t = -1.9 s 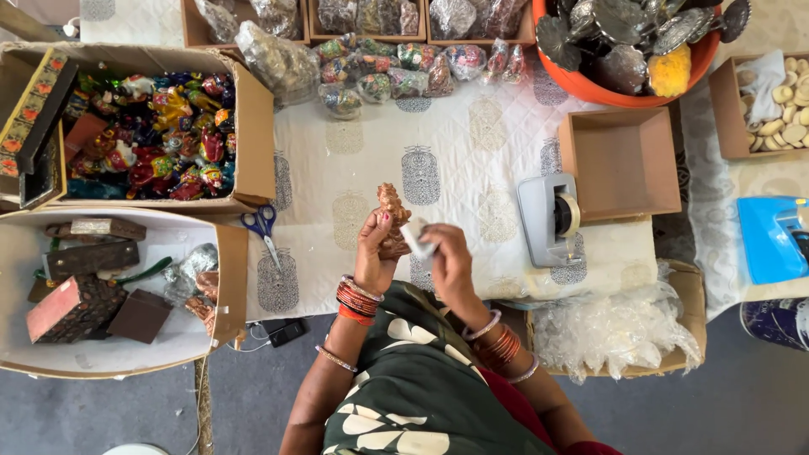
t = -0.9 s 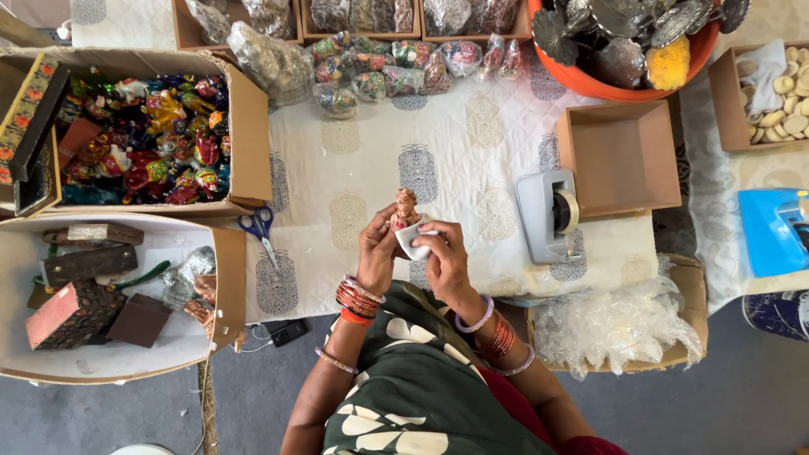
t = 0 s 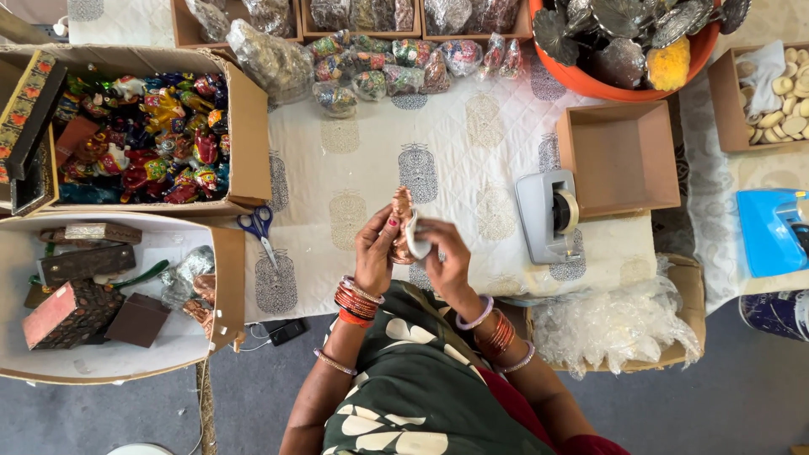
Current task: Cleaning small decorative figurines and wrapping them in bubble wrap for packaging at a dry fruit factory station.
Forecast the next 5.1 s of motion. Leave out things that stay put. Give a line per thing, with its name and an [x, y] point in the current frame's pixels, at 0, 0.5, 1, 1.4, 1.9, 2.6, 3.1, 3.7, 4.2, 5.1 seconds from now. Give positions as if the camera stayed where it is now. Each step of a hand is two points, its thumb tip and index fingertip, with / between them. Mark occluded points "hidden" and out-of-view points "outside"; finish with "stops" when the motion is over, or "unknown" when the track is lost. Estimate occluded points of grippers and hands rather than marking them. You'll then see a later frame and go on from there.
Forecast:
copper-colored figurine: [401, 225] [397, 215] [395, 213] [396, 214] [399, 229] [400, 243] [391, 228] [385, 224] [381, 221] [364, 224]
white wiping cloth: [416, 235] [406, 230] [402, 237] [402, 243] [411, 231] [415, 206] [411, 219] [407, 229] [404, 235] [498, 215]
left hand: [393, 220]/[399, 202] [385, 215]/[392, 197] [383, 215]/[394, 202] [389, 220]/[393, 203] [391, 226]/[401, 209] [381, 217]/[412, 213] [373, 215]/[406, 209] [368, 211]/[401, 200] [363, 210]/[393, 194] [364, 224]/[349, 216]
right hand: [420, 245]/[415, 237] [421, 241]/[413, 234] [416, 246]/[408, 247] [413, 252]/[402, 250] [419, 245]/[407, 243] [423, 219]/[420, 210] [419, 232]/[411, 218] [403, 241]/[402, 232] [411, 245]/[407, 238] [490, 269]/[491, 261]

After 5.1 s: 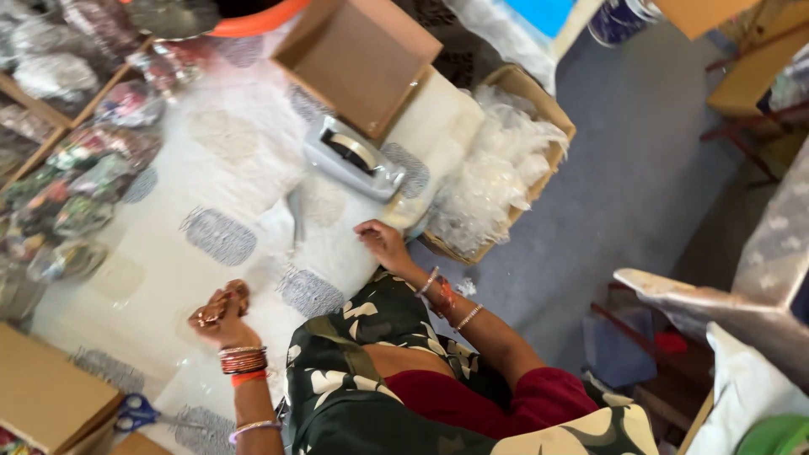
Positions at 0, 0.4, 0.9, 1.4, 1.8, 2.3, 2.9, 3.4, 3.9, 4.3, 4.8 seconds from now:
copper-colored figurine: [220, 305] [219, 291] [198, 290] [170, 289] stops
white wiping cloth: [281, 222] [281, 222] [281, 222] [272, 239] [273, 227] stops
bubble wrap sheet: hidden hidden [504, 194] [500, 188] [457, 185] [425, 162] [211, 173] [155, 227] [116, 230] [111, 263] [102, 274]
left hand: [227, 298]/[206, 305] [228, 285]/[197, 287] [246, 257]/[208, 257] [284, 265]/[251, 254] [443, 202]/[445, 201] [411, 158]/[414, 153] [222, 199]/[222, 189] [199, 293]/[138, 298] [96, 299]/[97, 299] [26, 320]/[17, 312] [1, 284]/outside
right hand: [364, 235]/[359, 227] [479, 200]/[512, 185] [529, 200]/[527, 191] [516, 184]/[520, 178] [471, 194]/[479, 177] [451, 221]/[456, 217] [322, 208]/[312, 169] [177, 242]/[180, 223] [163, 266]/[168, 227] [195, 249]/[189, 213] [189, 219]/[143, 264]

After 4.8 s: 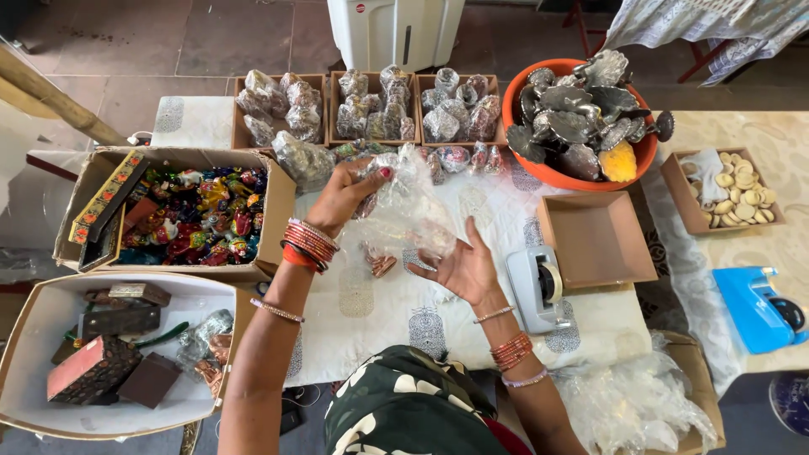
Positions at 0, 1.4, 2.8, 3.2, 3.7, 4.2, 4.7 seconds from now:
copper-colored figurine: [378, 262] [378, 262] [378, 262] [378, 262] [362, 251] [398, 291] [414, 268]
bubble wrap sheet: [404, 209] [389, 222] [414, 284] [393, 298] [294, 295] [309, 275] [359, 248]
left hand: [385, 175]/[378, 162] [333, 214]/[320, 200] [413, 250]/[422, 251] [395, 253]/[404, 251] [294, 258]/[289, 258] [306, 254]/[298, 250] [366, 231]/[358, 222]
right hand: [475, 219]/[429, 220] [459, 220]/[465, 207] [449, 234]/[445, 229] [446, 222]/[438, 222] [362, 267]/[365, 230] [396, 323]/[401, 302] [405, 295]/[410, 264]

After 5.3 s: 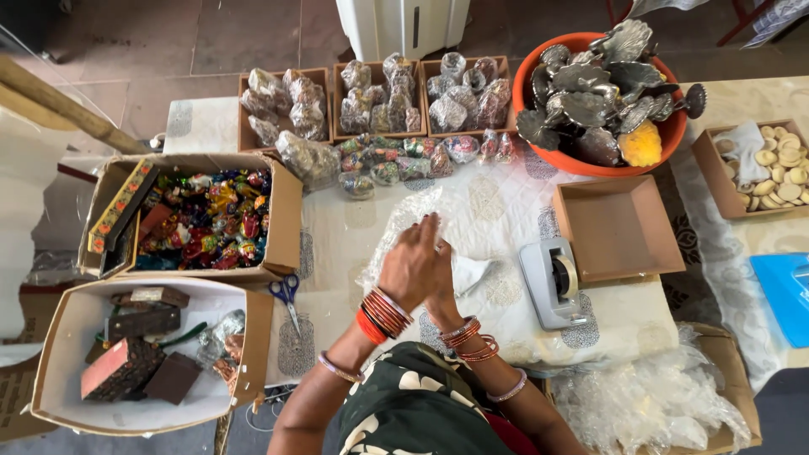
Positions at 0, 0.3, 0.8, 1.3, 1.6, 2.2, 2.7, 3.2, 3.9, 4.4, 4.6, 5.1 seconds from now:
copper-colored figurine: [439, 241] [450, 227] [435, 228] [461, 228] [456, 227] [447, 242] [409, 232] [420, 229] [441, 240] [428, 258] [428, 259] hidden
bubble wrap sheet: [407, 230] [412, 242] [413, 252] [431, 251] [428, 238] [441, 249] [439, 230] [453, 243] [451, 254] [438, 257] [438, 256] [432, 255]
left hand: [452, 242]/[438, 218] [445, 260]/[448, 239] [453, 274]/[459, 251] [461, 249]/[469, 207] [459, 242]/[466, 206] [444, 233]/[437, 192] [421, 220]/[408, 179] [445, 222]/[434, 179] [454, 222]/[453, 175] [470, 234]/[463, 192] [478, 223]/[456, 213] [461, 193]/[460, 190]
right hand: [405, 271]/[433, 240] [422, 265]/[440, 237] [430, 269]/[433, 251] [438, 258]/[453, 223] [439, 262]/[455, 227] [442, 265]/[445, 225] [469, 251]/[473, 247] [454, 265]/[461, 233] [472, 259]/[446, 240] [448, 277]/[432, 252] [466, 261]/[429, 251] [461, 257]/[434, 257]

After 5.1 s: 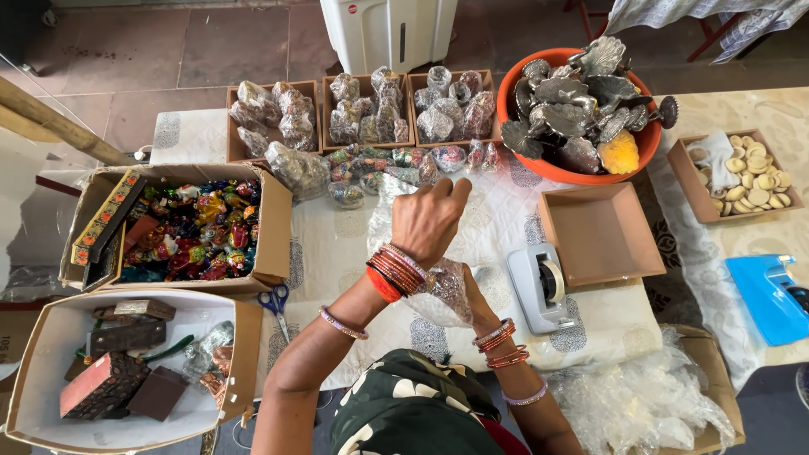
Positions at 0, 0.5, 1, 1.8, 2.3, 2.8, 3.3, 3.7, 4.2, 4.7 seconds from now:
copper-colored figurine: hidden hidden hidden [409, 249] [411, 254] [410, 256] [412, 251] [413, 251] [410, 255] [393, 258]
bubble wrap sheet: [423, 259] [410, 255] [412, 276] [435, 279] [441, 262] [441, 261] [447, 248] [448, 246] [439, 249] [402, 252]
left hand: [451, 196]/[450, 193] [446, 207]/[430, 207] [409, 200]/[405, 196] [415, 226]/[406, 202] [417, 223]/[420, 199] [416, 230]/[420, 216] [433, 286]/[431, 223] [427, 313]/[427, 216] [396, 285]/[426, 219] [411, 287]/[382, 218]
right hand: [453, 261]/[426, 261] [429, 279]/[420, 258] [432, 270]/[413, 263] [430, 276]/[416, 264] [427, 290]/[418, 269] [429, 295]/[417, 275] [430, 280]/[419, 255] [454, 261]/[423, 255] [460, 257]/[419, 260] [480, 255]/[442, 239]

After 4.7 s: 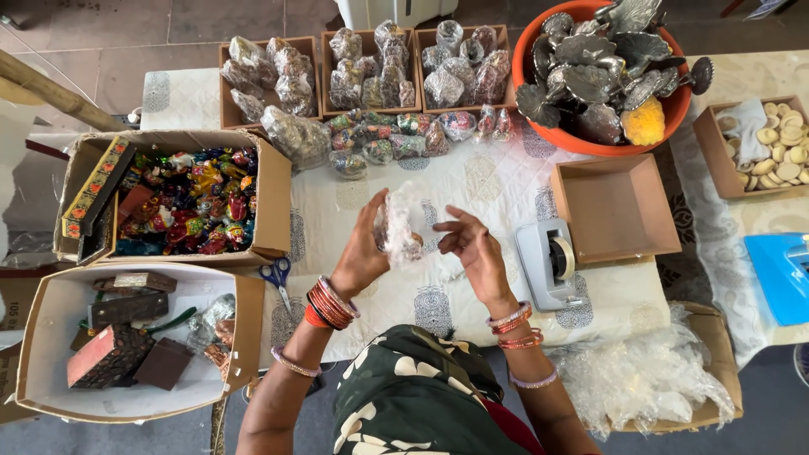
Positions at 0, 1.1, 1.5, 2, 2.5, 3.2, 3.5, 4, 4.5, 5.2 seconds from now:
copper-colored figurine: [394, 231] [408, 238] [408, 231] [440, 233] [430, 235] [438, 245] [410, 260] [401, 239] stops
bubble wrap sheet: [404, 225] [410, 227] [405, 213] [421, 228] [404, 229] [463, 231] [410, 247] [406, 219] [408, 229] [408, 231]
left hand: [414, 262]/[383, 188] [421, 276]/[386, 201] [412, 269]/[405, 201] [438, 296]/[421, 225] [436, 280]/[437, 275] [397, 259]/[415, 263] [383, 257]/[407, 255] [389, 260]/[401, 234] [420, 278]/[417, 248] [400, 260]/[417, 266]
right hand: [487, 230]/[447, 211] [430, 271]/[420, 249] [430, 266]/[425, 247] [468, 255]/[471, 244] [458, 251]/[461, 242] [416, 277]/[416, 277] [406, 297]/[399, 294] [398, 289]/[394, 287] [422, 263]/[442, 232] [453, 270]/[450, 253]

